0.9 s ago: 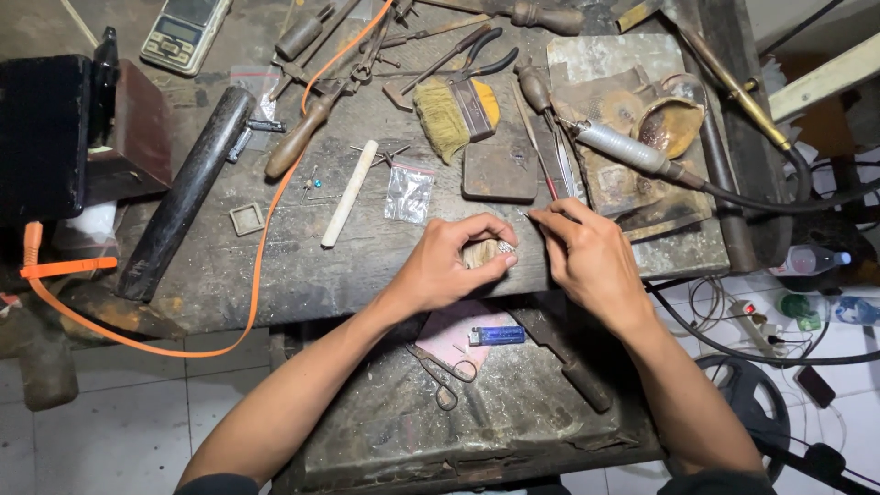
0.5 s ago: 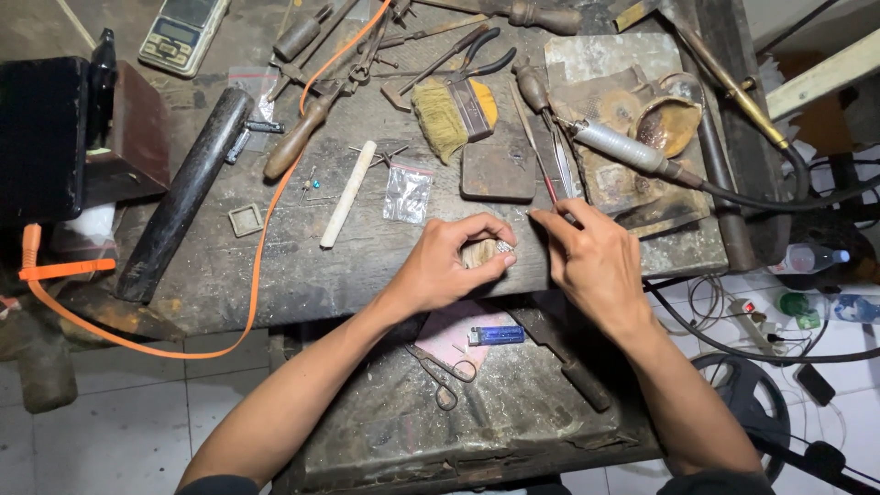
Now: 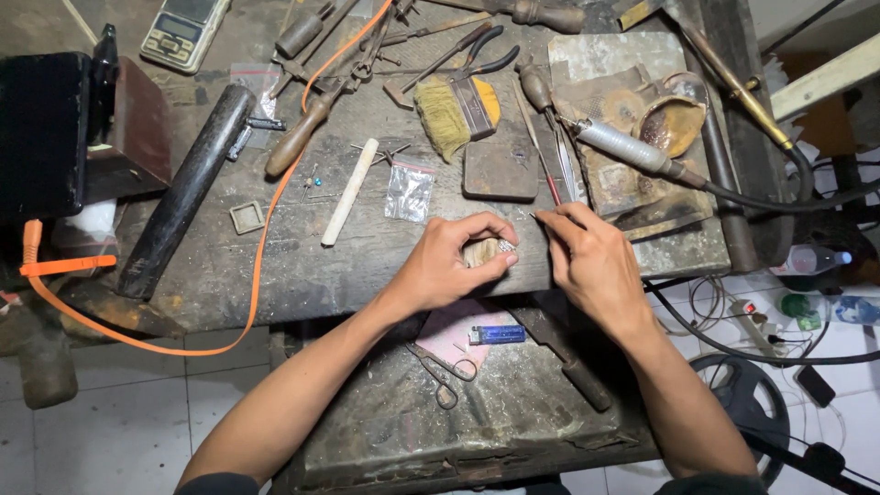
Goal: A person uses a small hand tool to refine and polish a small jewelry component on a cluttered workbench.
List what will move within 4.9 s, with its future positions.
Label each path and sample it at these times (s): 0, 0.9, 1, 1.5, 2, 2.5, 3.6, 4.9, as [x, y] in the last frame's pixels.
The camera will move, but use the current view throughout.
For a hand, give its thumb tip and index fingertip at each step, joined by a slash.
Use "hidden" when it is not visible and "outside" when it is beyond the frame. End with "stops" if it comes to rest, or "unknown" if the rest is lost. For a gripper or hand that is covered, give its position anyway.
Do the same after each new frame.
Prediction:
small thin metal hand tool: [533, 216] [530, 242] [525, 244] [513, 244] stops
right hand: [552, 233]/[537, 221] [549, 262]/[530, 248] [548, 265]/[524, 252] [542, 263]/[521, 254] [542, 263]/[517, 248] [544, 269]/[519, 250] [540, 259]/[545, 277] [553, 268]/[548, 278]

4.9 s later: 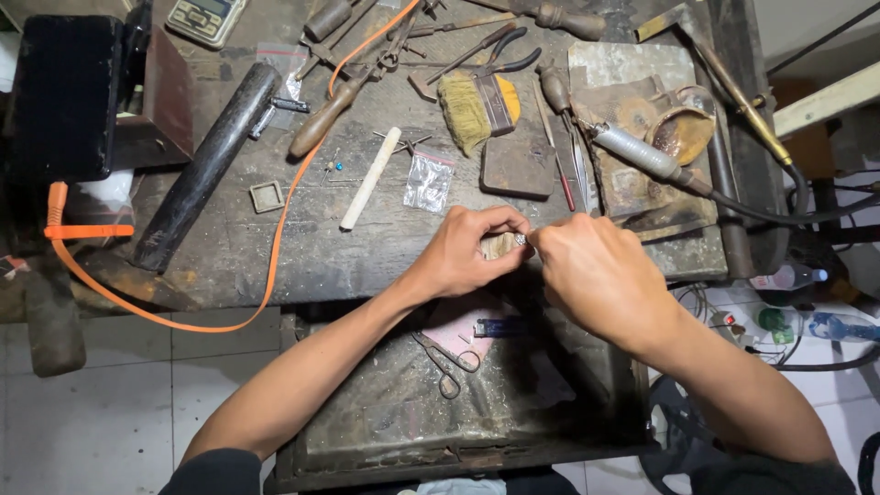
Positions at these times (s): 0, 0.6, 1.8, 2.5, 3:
small thin metal hand tool: [529, 242] [545, 169] [540, 207] [549, 220] [548, 216]
right hand: [571, 261]/[564, 271] [569, 188]/[551, 173] [554, 222]/[537, 209] [565, 241]/[551, 228] [567, 241]/[557, 215]

